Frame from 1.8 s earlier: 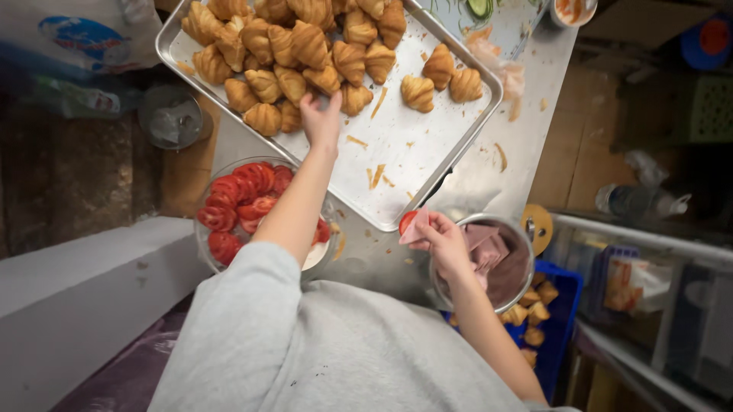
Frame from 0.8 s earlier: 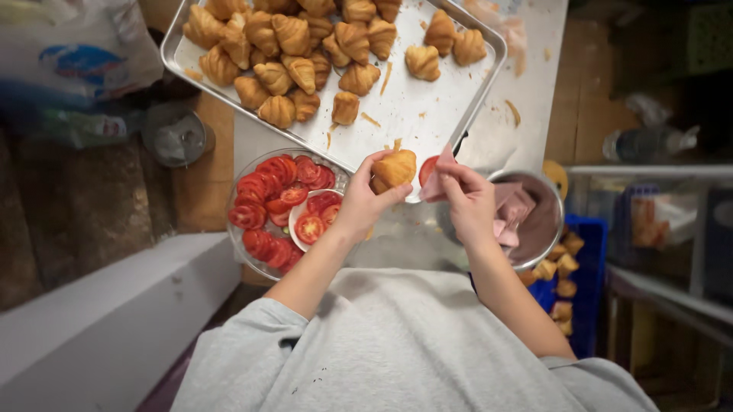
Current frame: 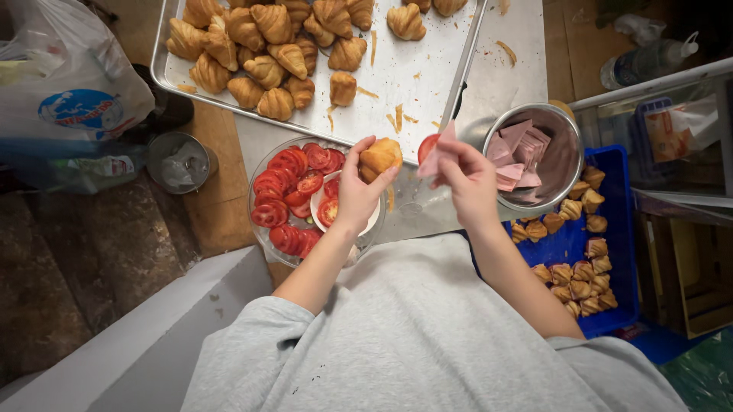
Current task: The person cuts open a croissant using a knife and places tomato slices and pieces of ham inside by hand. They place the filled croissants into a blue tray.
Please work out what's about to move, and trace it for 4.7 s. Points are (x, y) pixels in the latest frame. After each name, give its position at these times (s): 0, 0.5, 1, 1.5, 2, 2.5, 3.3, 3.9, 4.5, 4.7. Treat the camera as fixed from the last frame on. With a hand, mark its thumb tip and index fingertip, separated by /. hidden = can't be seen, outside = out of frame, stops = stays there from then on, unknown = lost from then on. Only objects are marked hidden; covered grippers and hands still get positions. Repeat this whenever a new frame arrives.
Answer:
small golden croissant: (380, 158) (383, 163) (377, 162) (374, 161) (374, 158) (377, 165) (581, 255) (597, 355) (562, 301) (570, 306)
ham piece with tomato slice: (434, 153) (410, 162) (396, 155) (390, 154) (390, 158) (389, 169) (560, 261) hidden hidden hidden
left hand: (395, 169)/(376, 138) (401, 178)/(379, 144) (396, 175)/(370, 145) (383, 173)/(364, 143) (357, 156)/(360, 135) (368, 157)/(378, 142) (575, 247)/(589, 234) (591, 351)/(590, 327) (556, 302)/(565, 289) (562, 307)/(570, 292)
right hand: (438, 160)/(434, 144) (411, 172)/(413, 159) (403, 163)/(396, 153) (397, 162)/(394, 155) (410, 152)/(402, 143) (401, 164)/(395, 155) (579, 263)/(582, 250) (587, 358)/(586, 351) (512, 367)/(509, 367) (514, 352)/(511, 350)

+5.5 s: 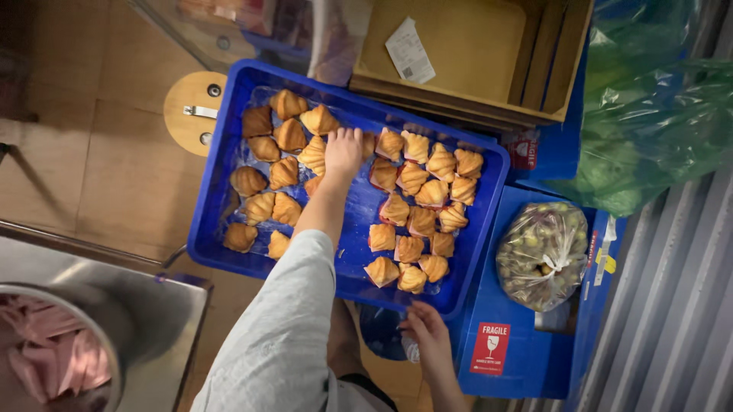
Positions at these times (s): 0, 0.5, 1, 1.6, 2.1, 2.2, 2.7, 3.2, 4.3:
small golden croissant: (362, 143) (307, 311) outside outside outside outside outside outside outside
left hand: (357, 145)/(356, 134) (293, 367)/(283, 305) outside outside outside outside outside outside outside
right hand: (412, 315)/(413, 303) (330, 369)/(347, 323) outside outside outside outside outside outside outside

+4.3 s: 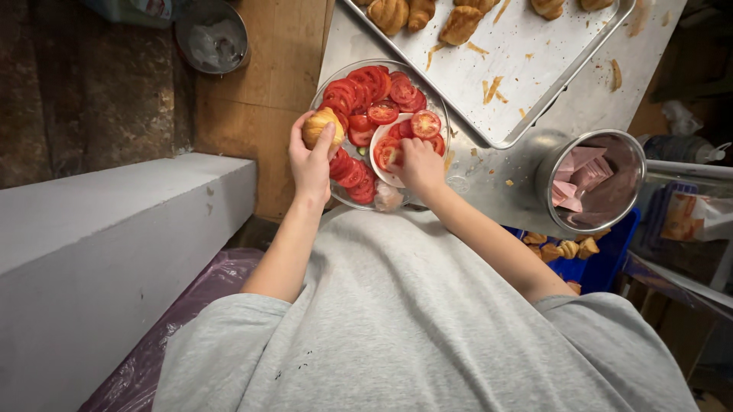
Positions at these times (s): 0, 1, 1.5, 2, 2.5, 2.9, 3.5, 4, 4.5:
small golden croissant: (322, 129) (327, 132) (328, 145) (390, 175) (505, 159) (512, 160) (511, 162) (510, 165) (497, 149)
thin pale tomato slice: hidden (409, 140) (412, 154) (493, 127) (579, 175) (579, 179) (577, 179) (570, 183) (571, 158)
left hand: (329, 125)/(316, 113) (335, 128)/(322, 116) (335, 141)/(321, 128) (394, 176)/(384, 160) (518, 168)/(510, 138) (525, 166)/(512, 138) (524, 167)/(507, 143) (527, 174)/(512, 144) (491, 140)/(492, 127)
right hand: (391, 167)/(404, 148) (403, 155)/(405, 152) (420, 154)/(420, 152) (490, 122)/(490, 119) (548, 167)/(543, 152) (548, 171)/(548, 158) (544, 168)/(543, 158) (525, 170)/(524, 155) (543, 159)/(540, 152)

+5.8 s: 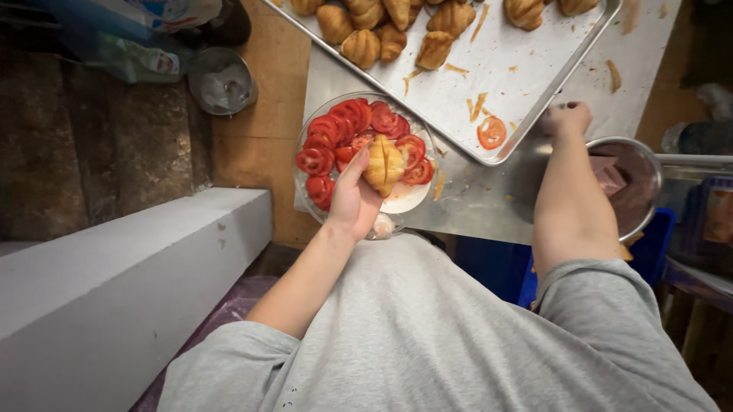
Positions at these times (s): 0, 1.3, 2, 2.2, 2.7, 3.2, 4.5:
small golden croissant: (384, 165) (401, 165) (468, 179) (469, 181) (463, 184) (434, 174) (403, 140)
black-handled knife: (547, 118) (500, 119) (495, 214) (493, 222) (474, 227) (444, 217) (408, 176)
left hand: (361, 154)/(376, 139) (380, 150)/(396, 140) (452, 154)/(471, 151) (454, 158)/(470, 150) (443, 160)/(463, 155) (411, 153)/(434, 153) (378, 119)/(399, 116)
right hand: (545, 102)/(570, 98) (486, 141)/(487, 144) (484, 235)/(470, 246) (479, 241)/(467, 251) (465, 246)/(457, 258) (443, 232)/(437, 245) (408, 189)/(410, 206)

